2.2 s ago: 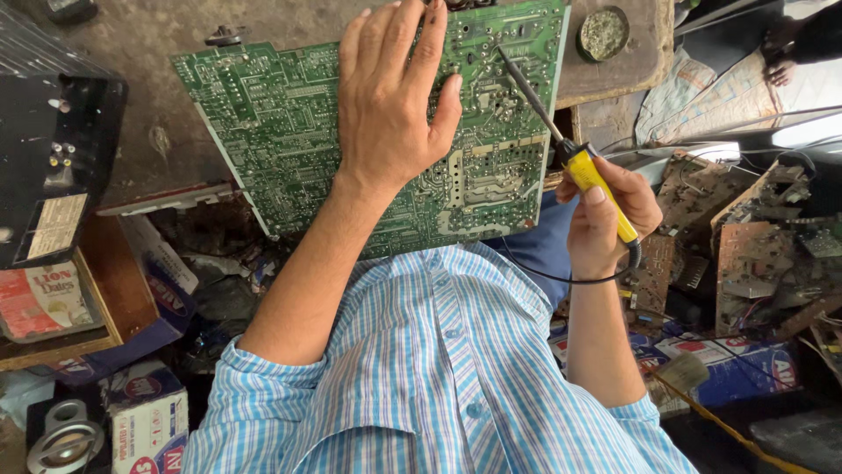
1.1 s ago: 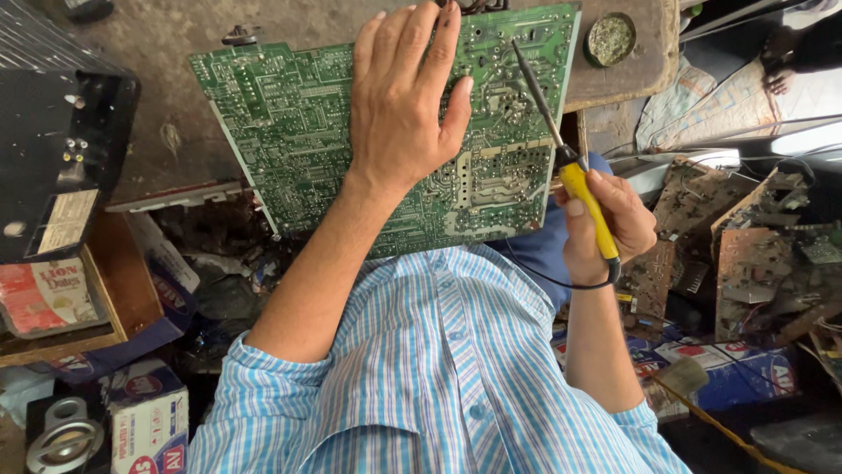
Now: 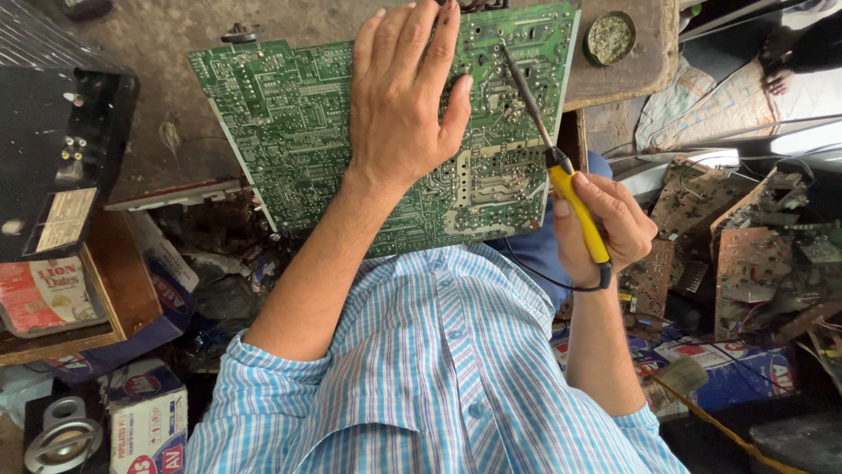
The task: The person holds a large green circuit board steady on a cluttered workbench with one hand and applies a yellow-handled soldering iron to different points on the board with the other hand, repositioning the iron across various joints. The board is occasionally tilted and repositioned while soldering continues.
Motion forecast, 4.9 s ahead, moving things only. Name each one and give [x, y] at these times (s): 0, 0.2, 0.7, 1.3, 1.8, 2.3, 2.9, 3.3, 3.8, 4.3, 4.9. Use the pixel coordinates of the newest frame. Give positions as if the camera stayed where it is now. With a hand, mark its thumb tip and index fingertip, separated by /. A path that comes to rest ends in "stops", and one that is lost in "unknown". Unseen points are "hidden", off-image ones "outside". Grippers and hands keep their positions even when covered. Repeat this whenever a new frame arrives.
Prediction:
yellow-handled soldering iron: [558, 162] [560, 158] [559, 154] [598, 158] [566, 155] [562, 152] [565, 151] [573, 144] [583, 143] [568, 145] [570, 146]
left hand: [466, 79]/[450, 3] [463, 80]/[449, 5] [467, 81]/[451, 1] [447, 96]/[402, 20] [451, 95]/[408, 20] [447, 101]/[406, 22] [453, 93]/[407, 22] [452, 94]/[407, 21] [453, 91]/[407, 20] stops
right hand: [563, 194]/[581, 176] [567, 193]/[582, 171] [576, 189]/[584, 160] [620, 205]/[632, 172] [591, 191]/[595, 165] [589, 188]/[591, 160] [591, 188]/[594, 159] [604, 174]/[600, 144] [614, 179]/[612, 148] [598, 178]/[597, 151] [600, 181]/[600, 150]

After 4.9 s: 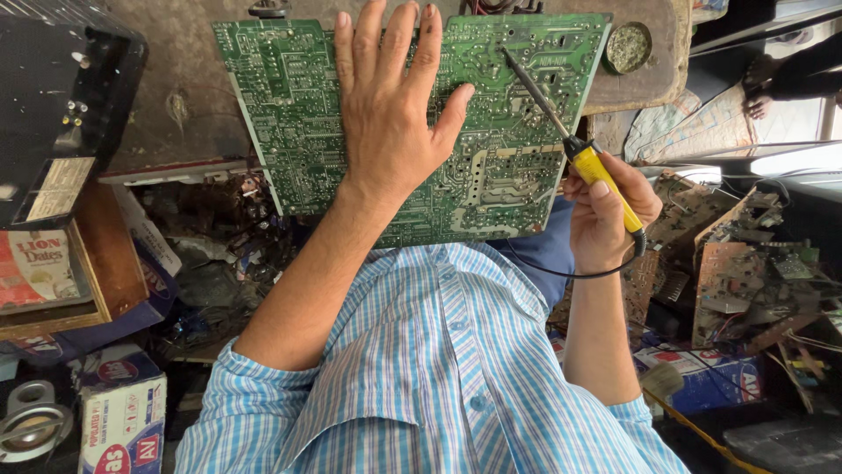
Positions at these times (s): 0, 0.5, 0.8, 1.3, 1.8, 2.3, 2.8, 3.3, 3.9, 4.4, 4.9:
yellow-handled soldering iron: [576, 149] [575, 148] [585, 160] [571, 157] [570, 157] [569, 159] [561, 157] stops
right hand: [604, 184]/[605, 155] [603, 183]/[602, 156] [615, 198]/[614, 167] [597, 194]/[600, 167] [594, 192]/[597, 163] [592, 199]/[596, 171] [582, 198]/[589, 169] [583, 197]/[586, 172] [569, 197]/[580, 175] [559, 200]/[578, 181] [571, 199]/[581, 178]

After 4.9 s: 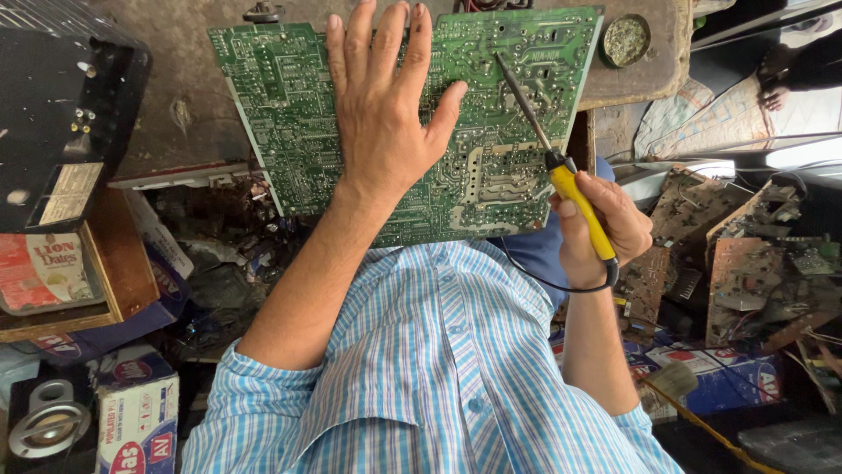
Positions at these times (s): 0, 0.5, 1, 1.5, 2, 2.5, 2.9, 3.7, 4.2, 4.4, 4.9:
yellow-handled soldering iron: [556, 162] [557, 156] [559, 158] [683, 118] [671, 117] [569, 154] [561, 151] [553, 151] [554, 153] [555, 154] [564, 156]
right hand: [571, 199]/[580, 177] [584, 192]/[584, 164] [582, 195]/[583, 167] [696, 151]/[704, 131] [686, 148]/[696, 130] [599, 191]/[602, 165] [590, 186]/[593, 161] [578, 187]/[583, 162] [580, 191]/[584, 165] [580, 191]/[584, 167] [593, 192]/[593, 167]

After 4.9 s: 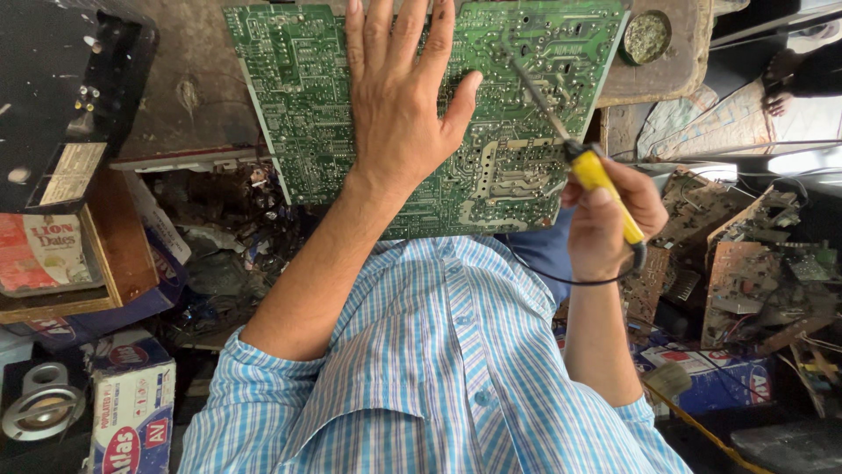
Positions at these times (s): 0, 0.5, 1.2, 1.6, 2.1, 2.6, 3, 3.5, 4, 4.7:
yellow-handled soldering iron: [576, 153] [569, 147] [566, 144] [582, 144] [567, 147] [567, 144] [566, 143] [568, 143] [567, 143] [618, 179]
right hand: [604, 190]/[605, 165] [593, 186]/[598, 160] [590, 182]/[595, 159] [612, 186]/[611, 157] [591, 187]/[595, 163] [593, 183]/[597, 158] [592, 181]/[595, 156] [591, 183]/[598, 157] [589, 182]/[594, 156] [635, 218]/[647, 196]

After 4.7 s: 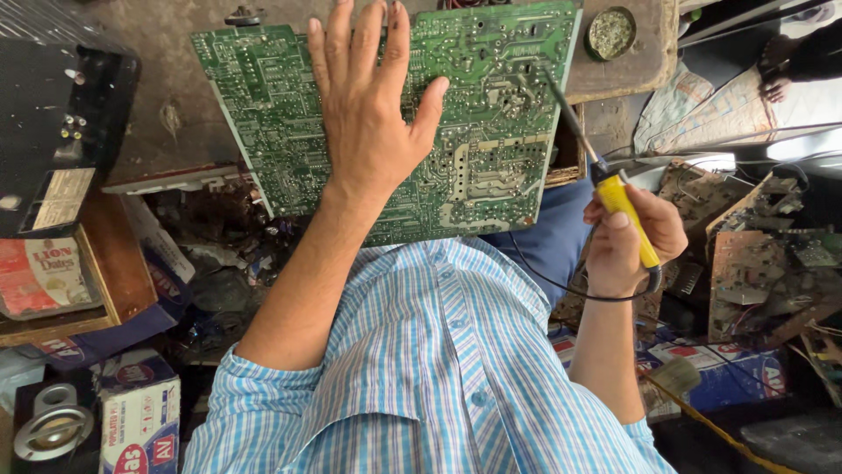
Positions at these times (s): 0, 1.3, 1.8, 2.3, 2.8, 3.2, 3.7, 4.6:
yellow-handled soldering iron: [603, 175] [564, 153] [548, 158] [551, 159] [555, 154] [553, 159] [541, 160] [556, 160]
right hand: [622, 213]/[634, 190] [578, 186]/[589, 167] [556, 189]/[573, 174] [563, 193]/[573, 172] [576, 190]/[582, 165] [568, 195]/[579, 176] [545, 196]/[563, 181] [570, 198]/[583, 177]

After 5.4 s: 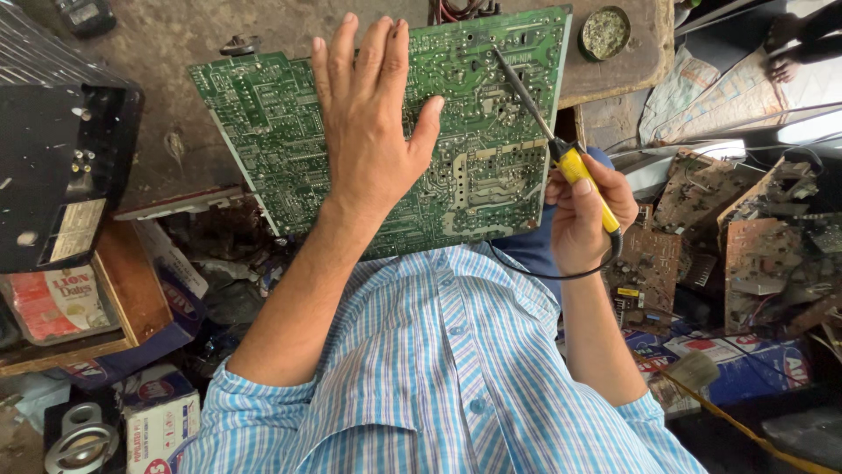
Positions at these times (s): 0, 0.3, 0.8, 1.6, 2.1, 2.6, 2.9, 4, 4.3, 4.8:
yellow-handled soldering iron: [562, 149] [566, 150] [584, 162] [579, 157] [575, 153] [569, 158] [564, 158] [552, 163] [570, 163] [558, 159]
right hand: [586, 181]/[587, 157] [592, 188]/[597, 165] [608, 201]/[613, 179] [600, 195]/[607, 175] [596, 190]/[603, 170] [588, 195]/[595, 174] [582, 195]/[591, 175] [568, 197]/[576, 179] [590, 206]/[598, 186] [580, 195]/[586, 176]

